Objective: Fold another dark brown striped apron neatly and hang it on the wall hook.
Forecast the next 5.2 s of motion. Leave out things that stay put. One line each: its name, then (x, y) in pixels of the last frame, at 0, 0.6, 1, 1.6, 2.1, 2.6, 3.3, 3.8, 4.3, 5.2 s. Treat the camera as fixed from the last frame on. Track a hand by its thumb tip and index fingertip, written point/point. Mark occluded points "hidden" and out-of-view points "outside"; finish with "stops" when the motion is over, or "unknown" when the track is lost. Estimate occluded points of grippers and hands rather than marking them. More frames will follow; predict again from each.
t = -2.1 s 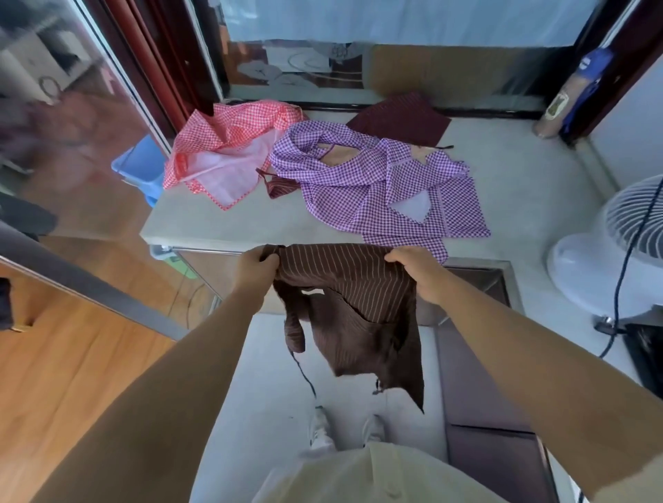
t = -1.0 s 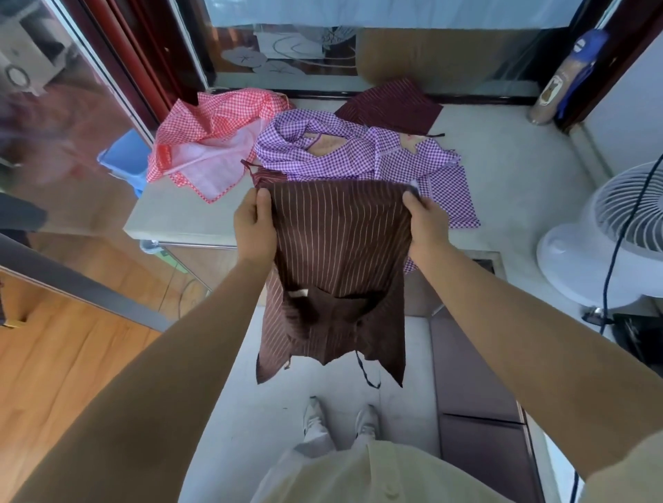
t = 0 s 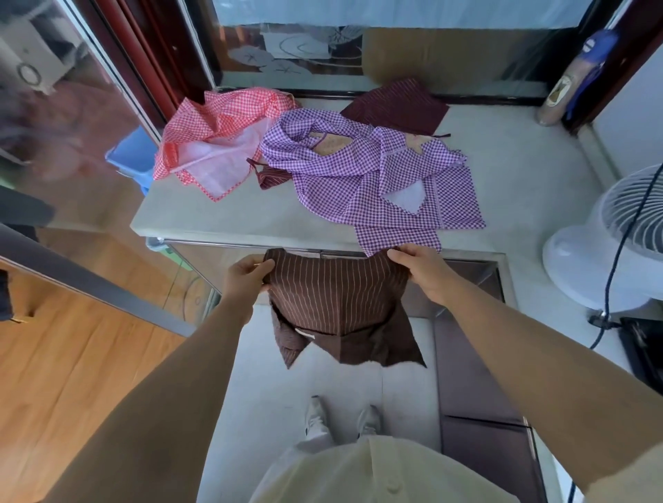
dark brown striped apron: (342, 309) (335, 280) (336, 286) (354, 354) (319, 361) (327, 337) (336, 303) (336, 330) (330, 313) (323, 293)
left hand: (272, 264)/(273, 265) (266, 258)/(273, 250) (261, 246)/(263, 242) (257, 320)/(265, 324) (270, 300)/(270, 294) (304, 290)/(313, 271) (303, 283)/(299, 285) (333, 280)/(331, 266) (323, 248)/(321, 248) (263, 217)/(263, 214)
right hand: (388, 253)/(383, 258) (394, 248)/(396, 244) (395, 234)/(396, 244) (373, 300)/(370, 306) (344, 369)/(334, 373) (332, 296)/(325, 289) (354, 268)/(353, 267) (342, 273)/(340, 272) (342, 289)/(346, 294) (380, 301)/(384, 293)

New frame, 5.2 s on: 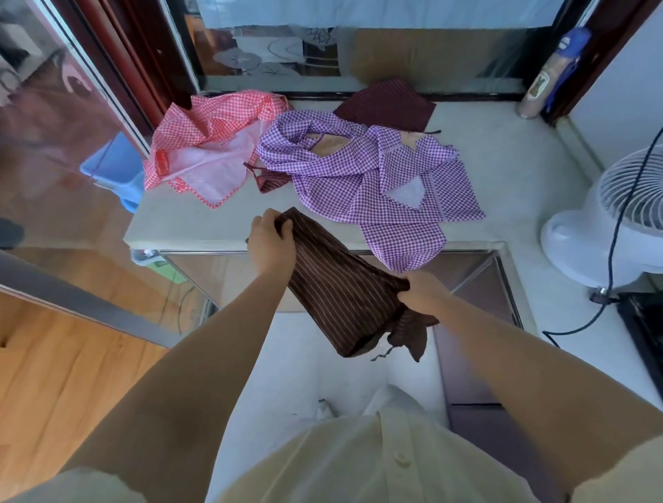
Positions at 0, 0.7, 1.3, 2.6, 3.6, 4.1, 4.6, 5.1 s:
dark brown striped apron: (345, 292) (361, 288) (328, 313) (394, 171) (347, 160) (362, 159) (374, 172) (384, 162)
left hand: (282, 219)/(281, 216) (379, 252)/(382, 247) (332, 280)/(349, 280) (352, 163)/(344, 164) (269, 160)/(263, 153) (347, 156)/(358, 146) (359, 152)/(361, 130) (354, 146)/(355, 124)
right hand: (399, 296)/(402, 288) (398, 254)/(398, 247) (380, 286)/(362, 271) (437, 95)/(437, 94) (360, 132)/(364, 119) (369, 129)/(369, 109) (379, 155)/(402, 148) (426, 135)/(422, 140)

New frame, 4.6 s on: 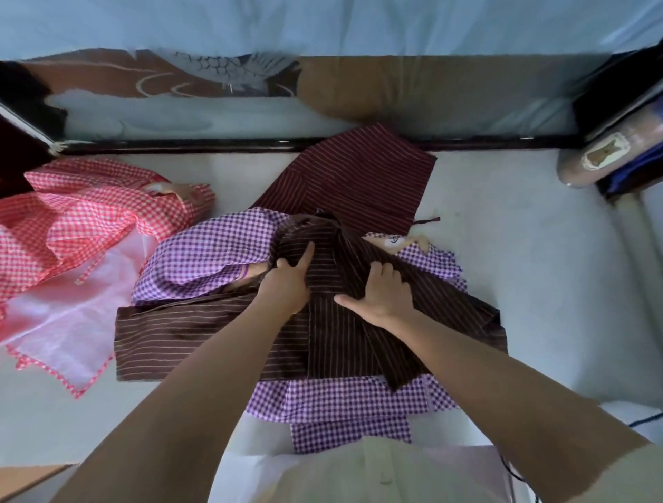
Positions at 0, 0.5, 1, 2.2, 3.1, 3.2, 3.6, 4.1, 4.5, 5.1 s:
dark brown striped apron: (329, 322) (345, 306) (352, 278) (341, 277) (342, 268) (342, 270) (353, 273) (350, 275) (362, 296) (363, 293)
left hand: (306, 283)/(310, 240) (302, 262)/(304, 217) (304, 215)/(299, 201) (293, 202)/(297, 212) (301, 212)/(291, 215) (294, 203)/(290, 199) (304, 208)/(304, 188) (362, 310)/(350, 269) (366, 332)/(351, 289) (374, 286)/(363, 253)
right hand: (336, 295)/(376, 262) (414, 259)/(407, 259) (407, 193)/(411, 179) (320, 219)/(326, 221) (353, 142)/(353, 123) (347, 183)/(342, 171) (415, 234)/(422, 211) (480, 289)/(499, 290) (501, 332)/(509, 338) (416, 281)/(415, 256)

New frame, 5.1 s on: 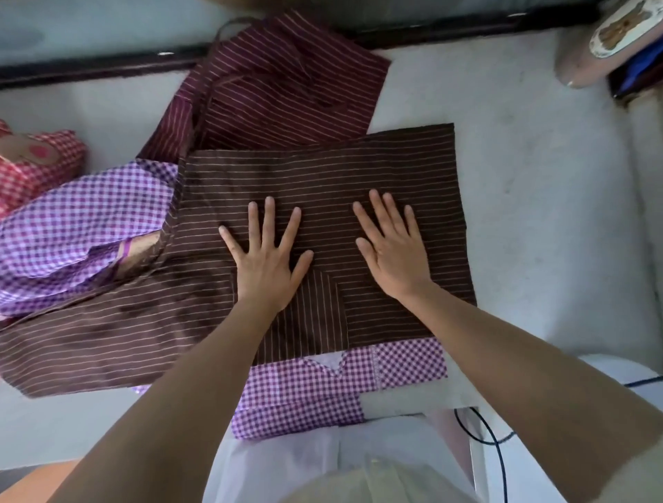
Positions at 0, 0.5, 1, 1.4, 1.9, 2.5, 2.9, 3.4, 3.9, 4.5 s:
dark brown striped apron: (295, 259) (298, 252) (298, 252) (289, 259) (267, 265) (211, 292) (212, 286) (242, 308) (314, 272) (359, 246)
left hand: (308, 249)/(291, 208) (303, 248)/(280, 209) (301, 247)/(282, 207) (292, 243)/(274, 208) (137, 338)/(112, 309) (36, 346)/(42, 343) (42, 355)/(44, 354) (139, 344)/(141, 325) (253, 295)/(244, 267) (283, 270)/(240, 263)
right hand: (361, 237)/(361, 205) (324, 230)/(319, 197) (303, 261)/(302, 226) (383, 229)/(403, 199) (205, 302)/(207, 264) (155, 328)/(155, 289) (156, 328)/(159, 285) (147, 287)/(144, 290) (355, 235)/(343, 239) (461, 255)/(461, 275)

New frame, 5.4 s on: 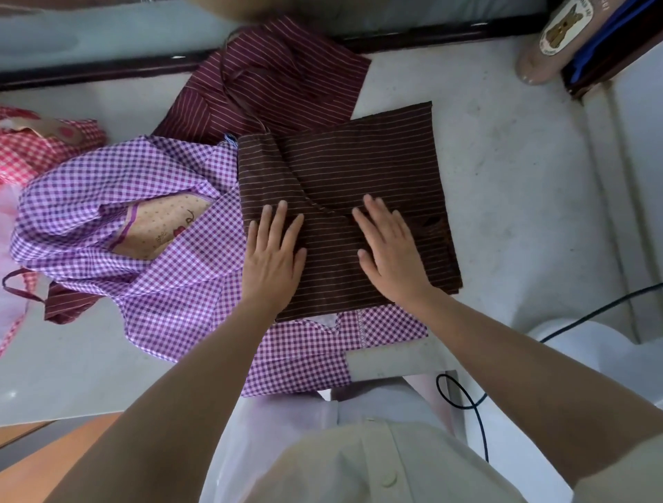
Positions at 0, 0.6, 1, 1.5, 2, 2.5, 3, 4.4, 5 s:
dark brown striped apron: (347, 213) (344, 212) (338, 225) (329, 216) (338, 217) (340, 214) (340, 196) (343, 183) (342, 183)
left hand: (302, 246)/(295, 215) (305, 251)/(292, 220) (280, 191)/(263, 161) (283, 193)/(264, 164) (291, 238)/(290, 212) (273, 317)/(290, 263) (269, 264)/(281, 245) (247, 195)/(240, 194) (244, 191)/(240, 204)
right hand: (361, 247)/(358, 211) (343, 236)/(339, 209) (299, 147)/(297, 140) (252, 110)/(251, 114) (304, 190)/(293, 172) (317, 317)/(303, 251) (324, 256)/(313, 242) (429, 180)/(436, 186) (426, 175)/(436, 185)

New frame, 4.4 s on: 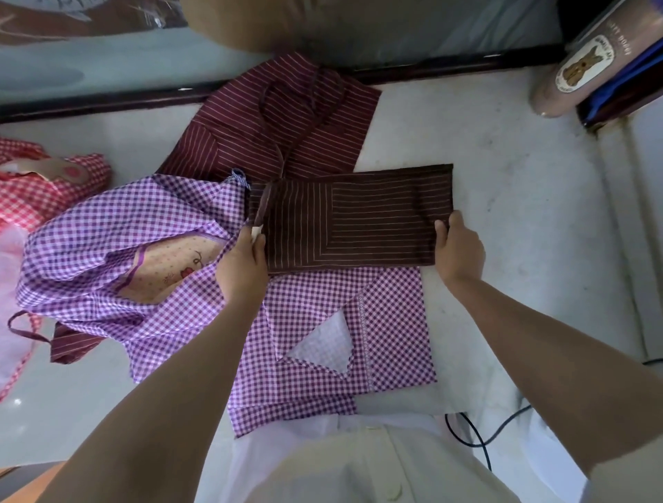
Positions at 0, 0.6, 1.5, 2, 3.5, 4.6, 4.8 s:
dark brown striped apron: (352, 220) (351, 220) (353, 221) (351, 222) (342, 265) (322, 245) (340, 263)
left hand: (255, 234)/(247, 231) (252, 229)/(247, 240) (327, 222)/(316, 190) (318, 223)/(308, 191) (295, 243)/(302, 242) (290, 262)/(292, 240) (300, 276)/(307, 262)
right hand: (441, 218)/(448, 221) (437, 212)/(447, 220) (428, 200)/(447, 175) (392, 208)/(399, 178) (358, 237)/(353, 239) (355, 269)/(354, 254) (353, 298)/(351, 275)

